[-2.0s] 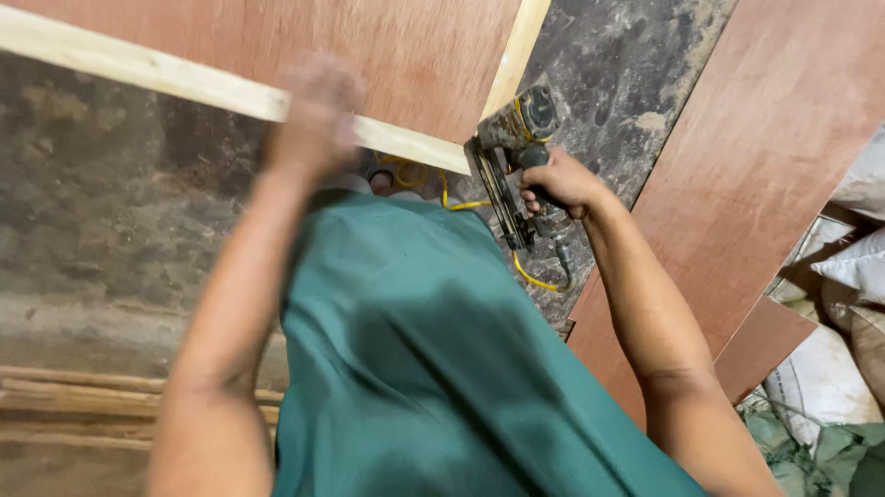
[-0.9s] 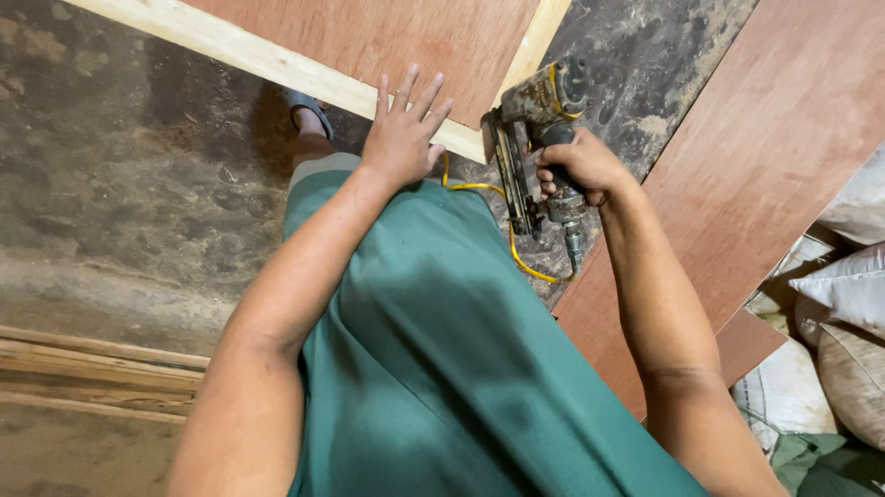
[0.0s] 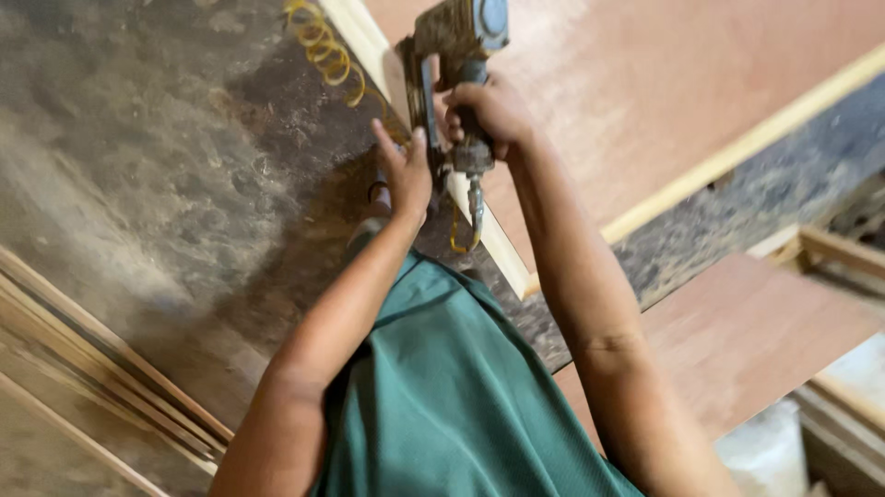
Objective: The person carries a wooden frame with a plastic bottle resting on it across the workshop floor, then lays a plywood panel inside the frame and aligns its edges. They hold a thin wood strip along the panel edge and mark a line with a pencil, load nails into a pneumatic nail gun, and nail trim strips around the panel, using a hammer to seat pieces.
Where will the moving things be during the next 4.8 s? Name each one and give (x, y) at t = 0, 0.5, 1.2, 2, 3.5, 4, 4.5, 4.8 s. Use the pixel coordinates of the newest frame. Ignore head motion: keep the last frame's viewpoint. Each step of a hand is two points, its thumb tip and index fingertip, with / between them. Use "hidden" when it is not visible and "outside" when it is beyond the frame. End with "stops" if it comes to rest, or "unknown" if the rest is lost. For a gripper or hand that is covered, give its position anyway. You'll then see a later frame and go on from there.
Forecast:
pneumatic nail gun: (454, 76) (423, 30) (468, 110) (520, 192) (555, 268) (552, 264) (539, 254) (531, 253)
left hand: (417, 134)/(375, 122) (410, 94)/(381, 81) (445, 153)/(412, 137) (487, 229)/(457, 206) (483, 178)/(451, 166) (459, 178)/(454, 169) (472, 183)/(469, 172) (476, 196)/(474, 179)
right hand: (452, 96)/(440, 90) (427, 38)/(419, 36) (468, 118)/(461, 113) (515, 207)/(507, 202) (548, 280)/(539, 271) (545, 282)/(535, 264) (530, 274)/(524, 253) (529, 276)/(527, 255)

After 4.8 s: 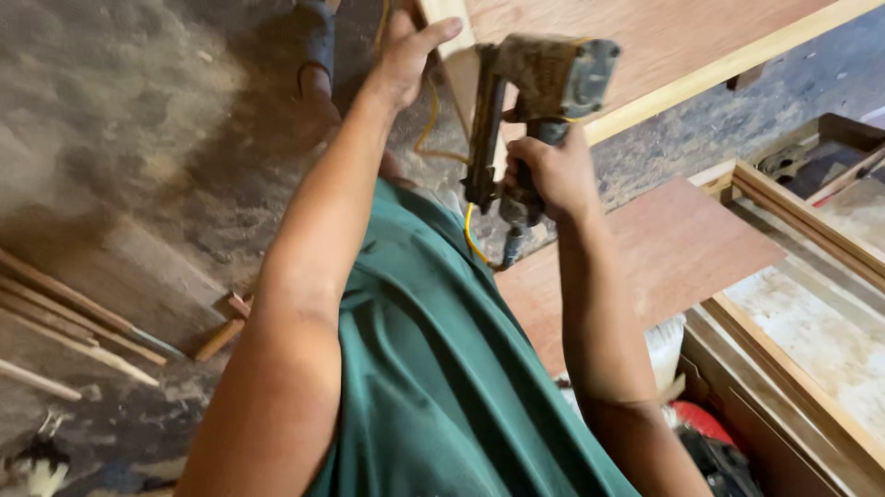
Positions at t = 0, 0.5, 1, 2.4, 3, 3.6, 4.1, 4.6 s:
pneumatic nail gun: (536, 113) (529, 116) (589, 119) (612, 48) stops
left hand: (459, 26)/(458, 0) (460, 31)/(453, 5) (471, 34)/outside (466, 52)/(468, 16) outside outside (414, 17)/(403, 23) (527, 120)/(549, 80)
right hand: (520, 152)/(522, 123) (514, 157)/(514, 121) (557, 139)/(566, 134) (486, 72)/(510, 23) (500, 165)/(510, 148) (547, 254)/(541, 255) (544, 235)/(540, 236) (551, 217)/(547, 220)

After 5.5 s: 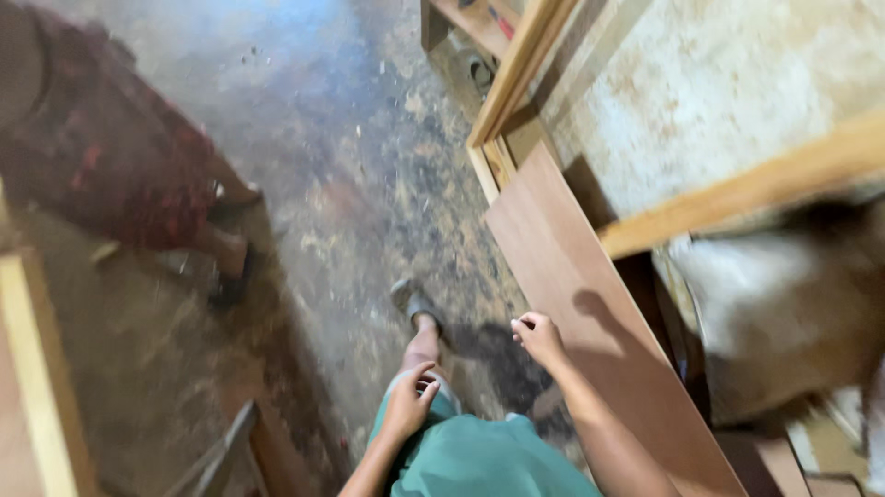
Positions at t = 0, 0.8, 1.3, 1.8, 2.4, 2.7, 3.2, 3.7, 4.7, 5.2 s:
claw hammer: hidden outside outside (456, 11) (388, 139) (356, 253) (307, 460) outside outside outside
small silver strip of nails: hidden hidden (382, 74) (384, 137) (389, 274) (374, 391) outside outside hidden hidden
left hand: (436, 383)/(433, 363) (401, 134)/(398, 138) (390, 86)/(379, 85) (399, 100)/(390, 99) (400, 279)/(402, 275) (376, 386)/(376, 382) outside outside outside outside
right hand: (513, 322)/(515, 330) (436, 34)/(432, 45) (462, 7)/(454, 25) (467, 7)/(466, 16) (374, 160)/(379, 158) (360, 274)/(361, 273) (315, 480)/(318, 469) outside outside outside

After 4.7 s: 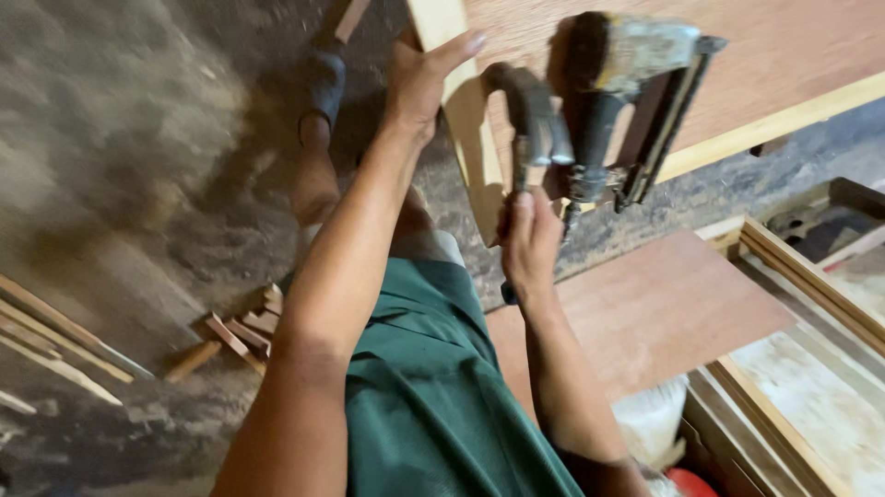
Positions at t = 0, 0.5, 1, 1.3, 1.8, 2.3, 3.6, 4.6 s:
claw hammer: (526, 173) (538, 207) (544, 212) (526, 186) (521, 163) (524, 158) (578, 61) (568, 92)
left hand: (474, 43)/(471, 24) (486, 59)/(483, 42) (479, 58)/(479, 43) (481, 61)/(478, 42) (462, 26)/(461, 11) (464, 39)/(465, 26) (465, 61)/(465, 20) (441, 89)/(449, 43)
right hand: (525, 196)/(508, 209) (527, 218)/(515, 216) (527, 222)/(517, 217) (519, 208)/(504, 228) (516, 191)/(504, 188) (517, 182)/(502, 207) (567, 83)/(590, 67) (477, 107)/(515, 72)

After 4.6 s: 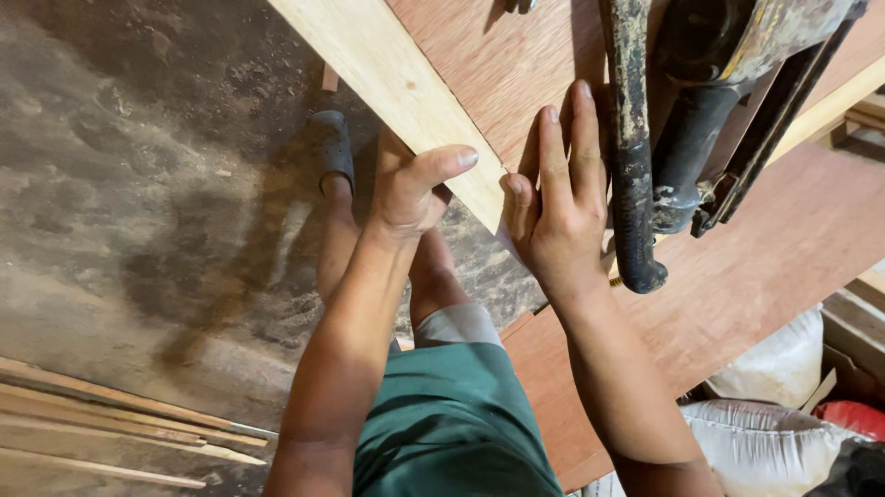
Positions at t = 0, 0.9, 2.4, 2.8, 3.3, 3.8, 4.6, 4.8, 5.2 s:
claw hammer: (631, 110) (628, 257) (584, 250) (582, 246) (585, 257) (574, 258) (515, 287) (516, 309) (527, 306)
left hand: (461, 155)/(451, 89) (490, 175)/(485, 138) (492, 175)/(492, 138) (468, 159)/(478, 102) (456, 157)/(482, 83) (459, 149)/(444, 79) (359, 92)/(306, 50) (359, 100)/(297, 59) (364, 117)/(307, 78)
right hand: (512, 162)/(550, 107) (600, 299)/(578, 295) (581, 280)/(564, 270) (588, 275)/(559, 283) (586, 287)/(555, 292) (575, 285)/(546, 289) (521, 299)/(508, 307) (520, 317)/(511, 326) (533, 312)/(526, 319)

